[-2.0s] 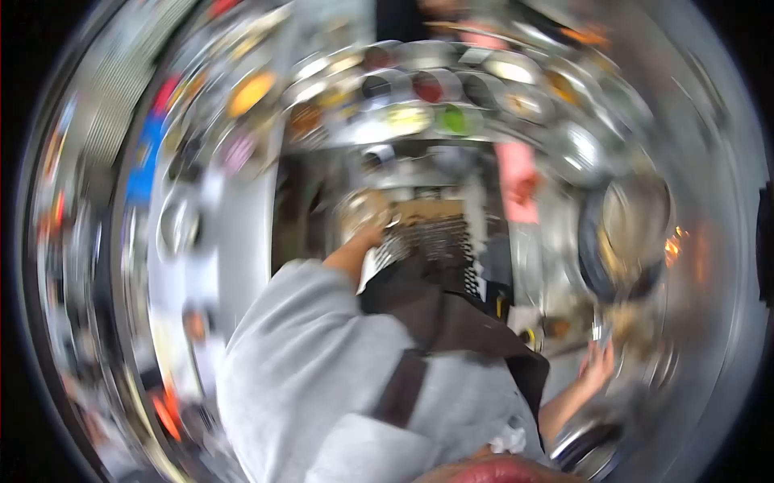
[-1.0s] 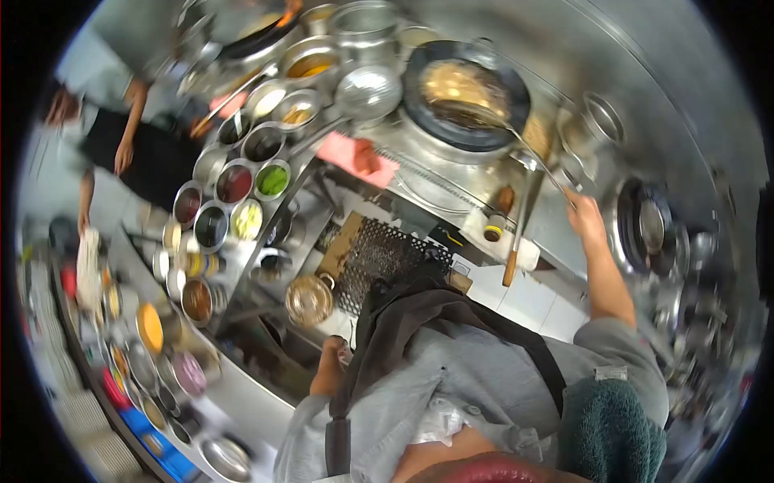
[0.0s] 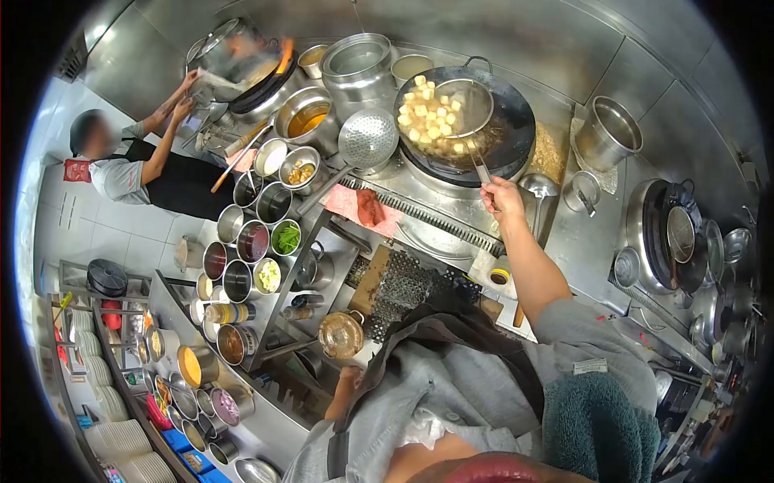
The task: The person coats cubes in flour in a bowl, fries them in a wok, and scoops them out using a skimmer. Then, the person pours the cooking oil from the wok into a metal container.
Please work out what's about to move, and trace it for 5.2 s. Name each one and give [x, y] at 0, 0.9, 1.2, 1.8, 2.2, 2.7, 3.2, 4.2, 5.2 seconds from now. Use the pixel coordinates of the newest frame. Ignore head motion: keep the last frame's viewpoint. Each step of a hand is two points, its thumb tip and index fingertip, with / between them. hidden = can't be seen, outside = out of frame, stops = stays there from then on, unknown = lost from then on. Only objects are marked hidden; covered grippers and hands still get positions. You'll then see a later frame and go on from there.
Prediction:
wire mesh skimmer: [461, 109] [446, 87] [512, 110] [467, 101] [466, 97] [441, 92] [444, 87] [491, 70] [507, 109]
batch of pale food cubes: [429, 116] [433, 145] [433, 145] [439, 118] [449, 128] stops
left hand: [361, 371]/[363, 369] [354, 358]/[355, 356] [361, 372]/[362, 367] [362, 354]/[359, 345] [364, 351]/[365, 346] [357, 367]/[357, 367] [368, 370]/[368, 370] [370, 341]/[371, 336] [361, 352]/[363, 352]
right hand: [486, 186]/[485, 178] [519, 201]/[519, 180] [541, 193]/[539, 190] [502, 177]/[500, 175] [525, 196]/[525, 176] [516, 184]/[518, 169] [519, 179]/[519, 178] [557, 192]/[553, 172] [527, 194]/[525, 188]

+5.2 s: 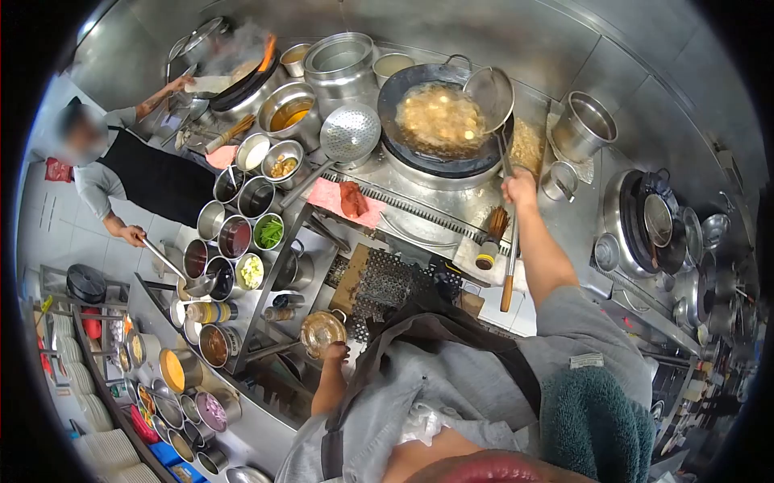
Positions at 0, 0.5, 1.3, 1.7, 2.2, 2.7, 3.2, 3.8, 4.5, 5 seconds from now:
wire mesh skimmer: [489, 100] [442, 97] [492, 82] [447, 99] [433, 88] [488, 81] [454, 95] [455, 82] [529, 94] [439, 119]
batch of pale food cubes: [439, 117] [416, 113] [434, 126] [423, 122] [421, 125] [435, 127] [428, 118] [439, 122] stops
left hand: [348, 349]/[349, 349] [349, 359]/[348, 358] [342, 352]/[345, 353] [349, 369]/[351, 366] [348, 343]/[350, 337] [345, 357]/[345, 355] [354, 352]/[352, 346] [350, 346]/[351, 344] [352, 350]/[352, 345] [356, 334]/[356, 329]
right hand: [509, 180]/[507, 175] [483, 178]/[481, 168] [531, 173]/[531, 157] [468, 170]/[470, 162] [505, 189]/[502, 173] [536, 186]/[536, 169] [473, 163]/[473, 158] [515, 187]/[510, 172] [553, 164]/[553, 156] [536, 204]/[529, 186]

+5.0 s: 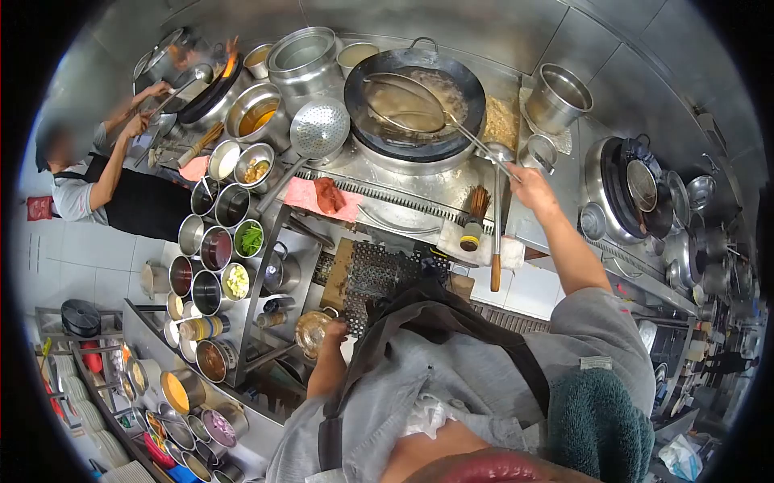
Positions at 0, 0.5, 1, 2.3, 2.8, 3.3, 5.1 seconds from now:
wire mesh skimmer: [406, 104] [452, 64] [422, 83] [439, 79] [407, 71] [454, 61] hidden
batch of pale food cubes: [409, 104] [409, 104] [390, 107] [401, 106] [394, 104] [410, 105] [410, 105]
left hand: [349, 330]/[348, 325] [343, 357]/[343, 354] [342, 349]/[341, 343] [345, 354]/[346, 351] [342, 336]/[341, 332] [340, 341]/[340, 336] [353, 361]/[351, 363]
right hand: [516, 180]/[507, 162] [530, 159]/[526, 144] [447, 153]/[445, 150] [463, 156]/[460, 150] [473, 156]/[467, 143] [511, 155]/[509, 139] [520, 135]/[526, 131]

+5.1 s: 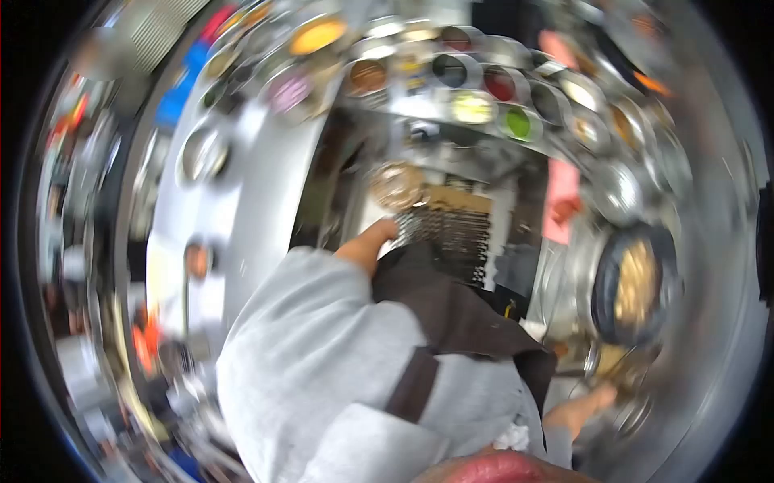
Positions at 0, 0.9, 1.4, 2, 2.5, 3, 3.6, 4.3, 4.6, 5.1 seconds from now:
wire mesh skimmer: hidden [652, 281] [672, 340] [663, 301] [677, 307] [677, 294] [677, 341] [668, 306] [677, 309] [674, 289]
batch of pale food cubes: [635, 281] [635, 281] [635, 281] [644, 268] [652, 291] [648, 305] [648, 305] [661, 296] [666, 308] [669, 308]
left hand: [393, 239]/[388, 236] [391, 223]/[389, 224] [437, 222]/[437, 221] [438, 223]/[440, 226] [433, 226]/[432, 226] [440, 227]/[439, 224] [443, 236]/[441, 233] [417, 229]/[414, 231] [437, 230]/[435, 228] [470, 257]/[470, 255]
right hand: [605, 382]/[608, 387] [586, 378]/[596, 368] [596, 416]/[606, 410] [608, 333]/[610, 328] [605, 376]/[615, 367] [601, 386]/[612, 377] [604, 414]/[614, 407] [611, 340]/[613, 336] [610, 368]/[617, 359] [599, 388]/[609, 377]

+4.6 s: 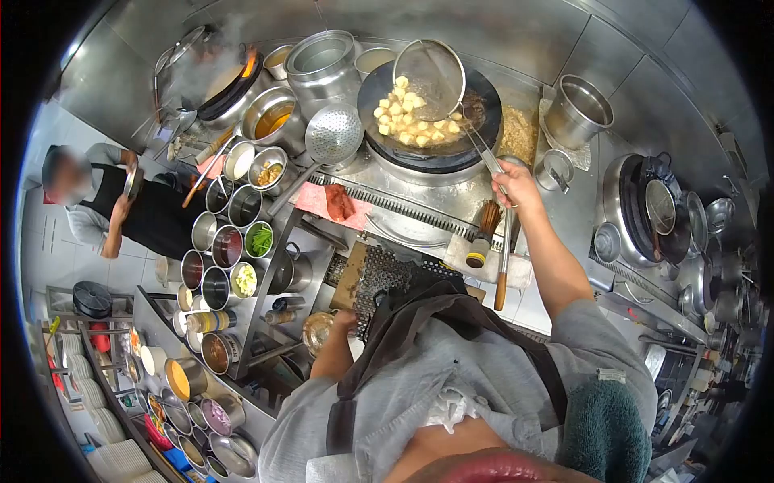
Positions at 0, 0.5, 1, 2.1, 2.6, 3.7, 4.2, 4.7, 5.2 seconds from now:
wire mesh skimmer: [429, 81] [398, 94] [452, 89] [415, 71] [421, 113] [424, 92] [420, 91] [420, 63] [467, 83]
perforated steel ladle: [334, 134] [334, 134] [334, 134] [334, 134] [334, 134] [327, 135] [307, 106] [408, 100] [386, 92]
batch of pale food cubes: [409, 116] [404, 115] [404, 115] [405, 114] [416, 113] [397, 101] [402, 95] [413, 86] [377, 90]
left hand: [355, 322]/[354, 323] [380, 299]/[380, 297] [427, 283]/[428, 273] [442, 285]/[447, 269] [449, 284]/[448, 269] [306, 201]/[311, 196] [298, 201]/[298, 190] [381, 148]/[381, 149] [336, 166]/[350, 158]
right hand: [494, 176]/[488, 163] [512, 199]/[503, 180] [554, 187]/[551, 172] [504, 163]/[500, 149] [538, 198]/[535, 183] [449, 172]/[448, 169] [464, 179]/[462, 172] [494, 173]/[495, 158] [510, 173]/[510, 164]

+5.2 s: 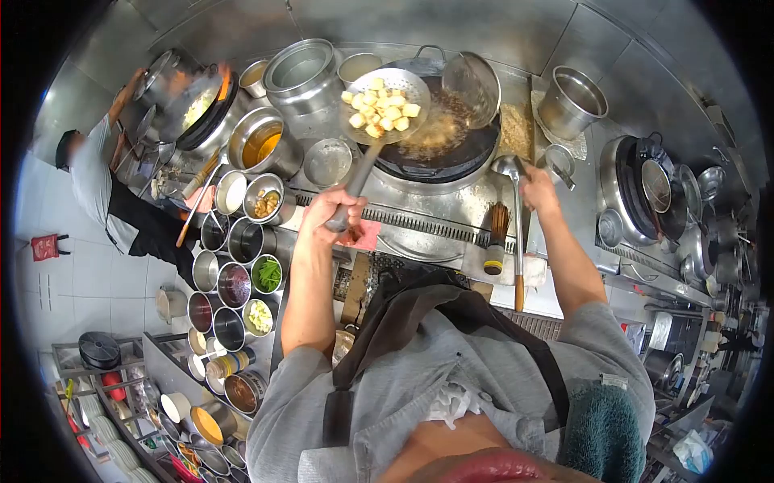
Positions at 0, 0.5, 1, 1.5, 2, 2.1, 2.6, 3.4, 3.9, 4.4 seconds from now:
wire mesh skimmer: [470, 91] [412, 106] [459, 65] [451, 65] [451, 100] [434, 109] [383, 88] [429, 68] [411, 92] [372, 64]
perforated steel ladle: [386, 106] [331, 114] [397, 107] [423, 118] [336, 130] [322, 140] [312, 159] [303, 170] [304, 162] [295, 160]
batch of pale food cubes: [381, 107] [326, 119] [390, 110] [421, 118] [337, 131] [323, 139] [320, 158] [314, 169] [314, 161] [310, 159]
left hand: [351, 200]/[363, 187] [314, 210]/[316, 201] [364, 181]/[364, 180] [383, 184]/[385, 184] [315, 235]/[321, 220] [310, 243]/[313, 229] [311, 253]/[314, 242] [306, 265]/[311, 248] [304, 253]/[309, 237] [298, 246]/[303, 234]
right hand: [523, 181]/[521, 171] [465, 185]/[459, 179] [532, 186]/[524, 172] [537, 184]/[533, 167] [503, 182]/[496, 175] [491, 190]/[485, 185] [475, 183]/[467, 171] [514, 165]/[510, 147] [490, 186]/[487, 173] [477, 164]/[476, 148]

